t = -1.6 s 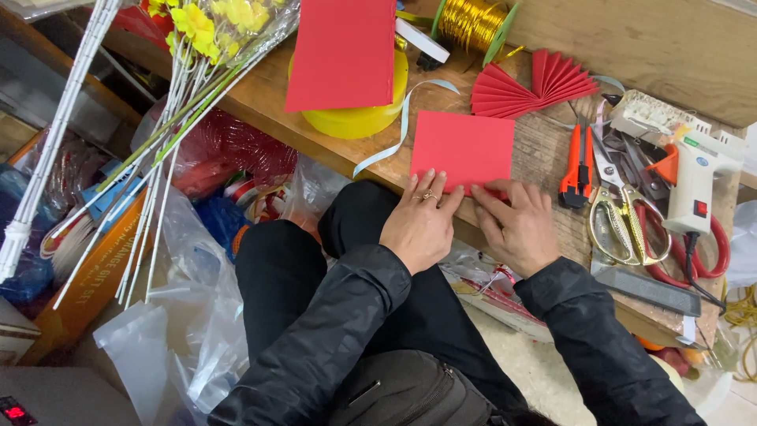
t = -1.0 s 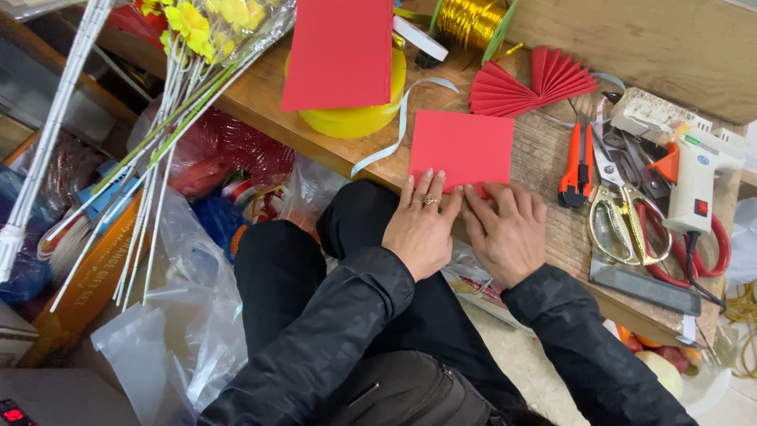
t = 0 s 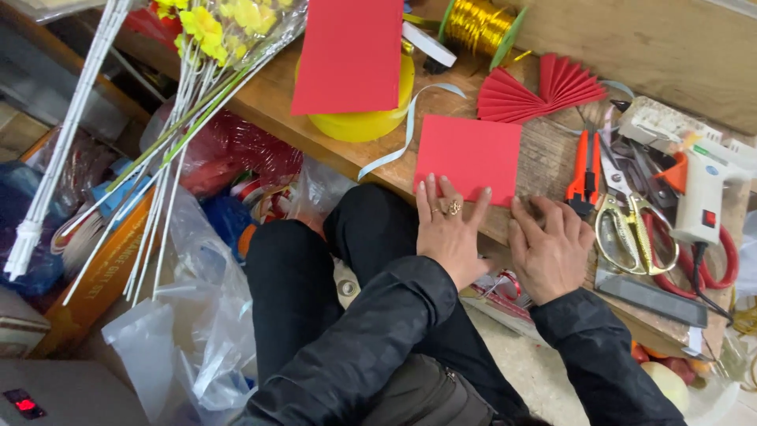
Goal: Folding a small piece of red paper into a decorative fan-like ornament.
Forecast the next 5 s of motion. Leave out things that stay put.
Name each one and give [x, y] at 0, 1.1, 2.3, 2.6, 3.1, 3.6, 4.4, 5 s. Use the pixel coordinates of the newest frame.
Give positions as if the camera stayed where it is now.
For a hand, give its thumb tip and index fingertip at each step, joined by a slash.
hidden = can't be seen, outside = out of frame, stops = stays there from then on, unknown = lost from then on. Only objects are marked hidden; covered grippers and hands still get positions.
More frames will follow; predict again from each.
small red paper sheet: [468, 160] [473, 202] [473, 177] stops
left hand: [493, 265]/[486, 189] [449, 260]/[440, 253] [458, 211]/[456, 207] [458, 195]/[465, 189] [468, 205]/[460, 202] [469, 208]/[458, 210] [461, 229]/[483, 199] [465, 235]/[487, 201]
right hand: [515, 225]/[513, 204] [491, 267]/[475, 258] [496, 220]/[492, 212] [498, 200]/[499, 192] [498, 205]/[498, 194] [505, 218]/[496, 203] [529, 215]/[514, 203] [515, 218]/[507, 198]

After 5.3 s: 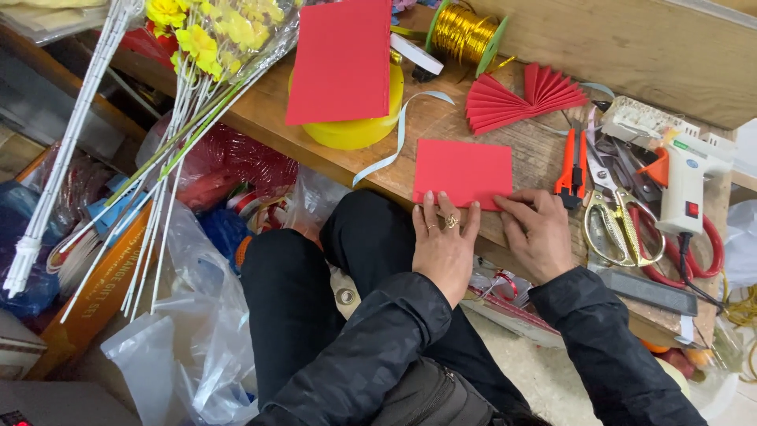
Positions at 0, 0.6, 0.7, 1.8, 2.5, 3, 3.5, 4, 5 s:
small red paper sheet: [462, 175] [464, 173] [465, 173] [464, 178] [468, 178] [472, 178] [478, 212] [477, 170] [468, 179]
left hand: [458, 238]/[477, 203] [455, 239]/[476, 201] [455, 238]/[473, 199] [422, 253]/[420, 195] [421, 250]/[420, 197] [427, 257]/[422, 202] [478, 230]/[464, 220] [476, 214]/[489, 185] [458, 199]/[460, 192]
right hand: [507, 215]/[496, 198] [485, 225]/[482, 204] [486, 225]/[482, 203] [508, 233]/[503, 210] [430, 221]/[431, 196] [522, 236]/[526, 209] unknown

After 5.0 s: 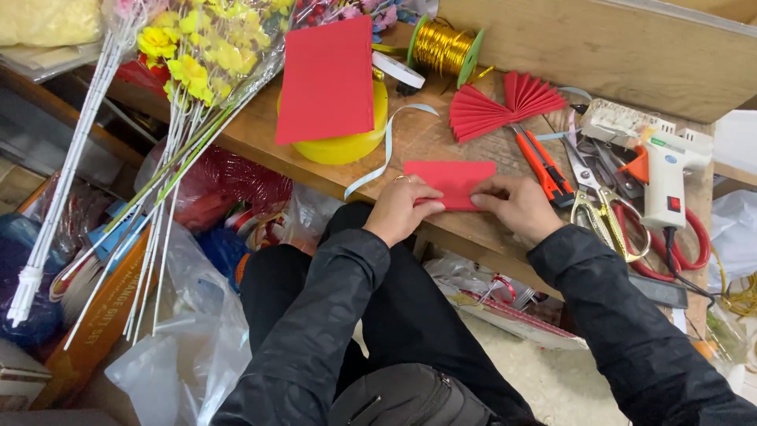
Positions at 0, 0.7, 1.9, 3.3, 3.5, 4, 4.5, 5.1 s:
left hand: [441, 204]/[442, 197] [447, 214]/[440, 210] [456, 260]/[455, 210] [456, 277]/[453, 213] [458, 279]/[445, 208] [447, 247]/[446, 206] [424, 257]/[414, 212] [419, 263]/[415, 209]
right hand: [472, 198]/[471, 190] [475, 210]/[473, 201] [485, 216]/[478, 203] [468, 228]/[460, 206] [467, 232]/[459, 207] [474, 232]/[470, 209] [505, 234]/[500, 209] [464, 226]/[458, 207]

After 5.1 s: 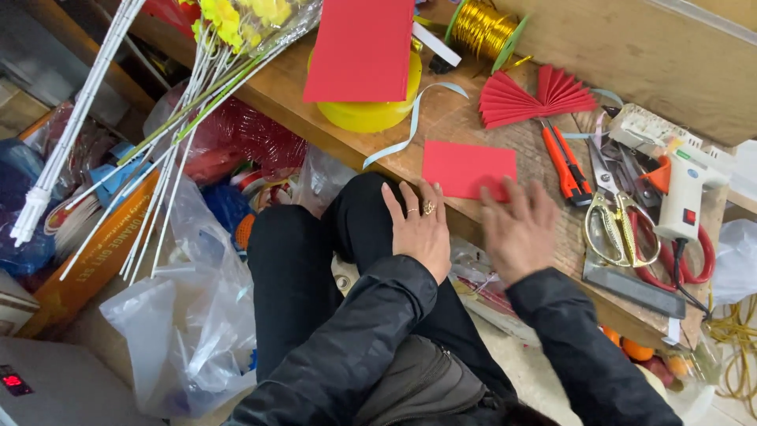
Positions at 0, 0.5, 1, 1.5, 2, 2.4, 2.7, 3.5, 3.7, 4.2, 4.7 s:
small red paper sheet: [470, 170] [474, 172] [468, 166] [472, 170] [465, 194] [467, 174] [478, 173] [467, 178] stops
left hand: [432, 241]/[437, 186] [444, 228]/[429, 172] [494, 230]/[510, 186] [428, 234]/[430, 175] [451, 268]/[445, 241] [469, 227]/[461, 178] [468, 199]/[477, 180] [458, 194]/[468, 190] [461, 201]/[466, 192] [461, 201]/[462, 192] [462, 199]/[458, 193]
right hand: [482, 211]/[479, 191] [504, 217]/[507, 194] [498, 223]/[504, 196] [505, 218]/[519, 193] [462, 219]/[454, 229] [503, 212]/[505, 199] [504, 189]/[496, 182] [492, 195]/[491, 186] [491, 193]/[490, 185] [494, 199]/[496, 188] [493, 204]/[495, 188]

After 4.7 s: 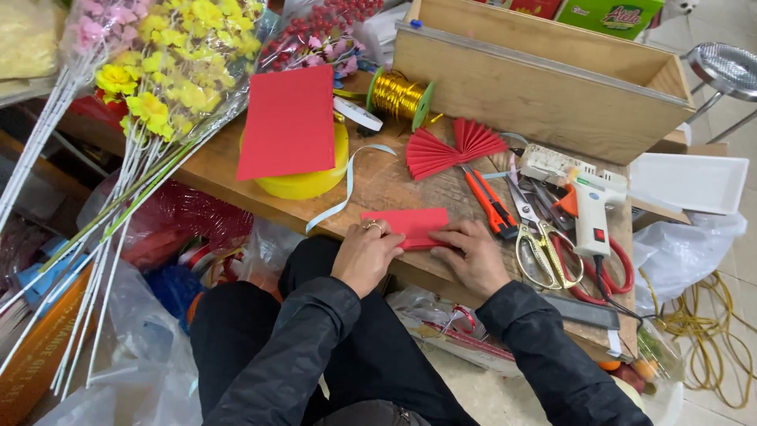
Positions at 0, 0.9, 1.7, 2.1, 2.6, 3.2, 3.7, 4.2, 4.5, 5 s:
left hand: [405, 249]/[401, 244] [405, 251]/[399, 248] [401, 274]/[403, 243] [400, 275]/[403, 244] [402, 277]/[406, 244] [403, 282]/[401, 245] [399, 287]/[400, 248] [398, 280]/[404, 237] [403, 276]/[403, 241] [397, 273]/[400, 241]
right hand: [432, 250]/[431, 235] [431, 249]/[430, 236] [433, 258]/[423, 246] [428, 263]/[421, 247] [427, 264]/[421, 247] [426, 275]/[425, 237] [431, 274]/[436, 219] [411, 290]/[412, 245] [414, 286]/[413, 243] [438, 285]/[443, 242]

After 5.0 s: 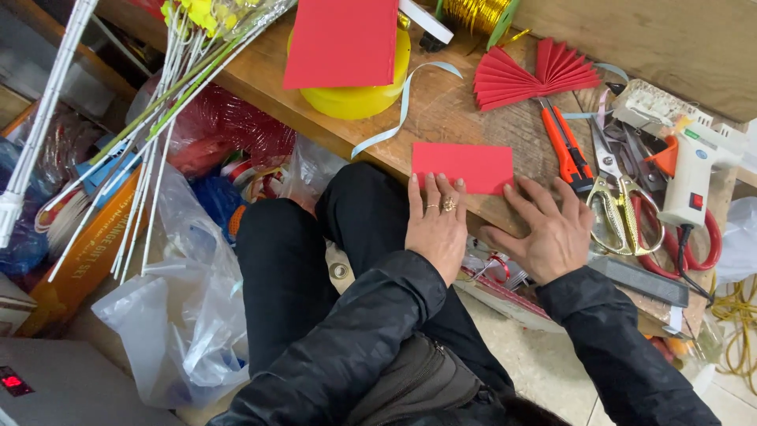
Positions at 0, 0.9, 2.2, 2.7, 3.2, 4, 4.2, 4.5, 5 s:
small red paper sheet: [462, 168] [470, 160] [470, 159] [476, 194] [482, 168] [465, 170] [469, 167] stops
left hand: [449, 215]/[458, 180] [444, 231]/[429, 178] [421, 225]/[423, 154] [462, 244]/[450, 230] [486, 199]/[495, 155] [460, 182]/[463, 177] stops
right hand: [491, 234]/[506, 187] [480, 234]/[513, 180] [486, 248]/[517, 173] [484, 235]/[467, 238] [516, 186]/[515, 173] [492, 188]/[486, 180] [495, 180]/[492, 169] [493, 173]/[491, 163] [488, 178]/[486, 166]

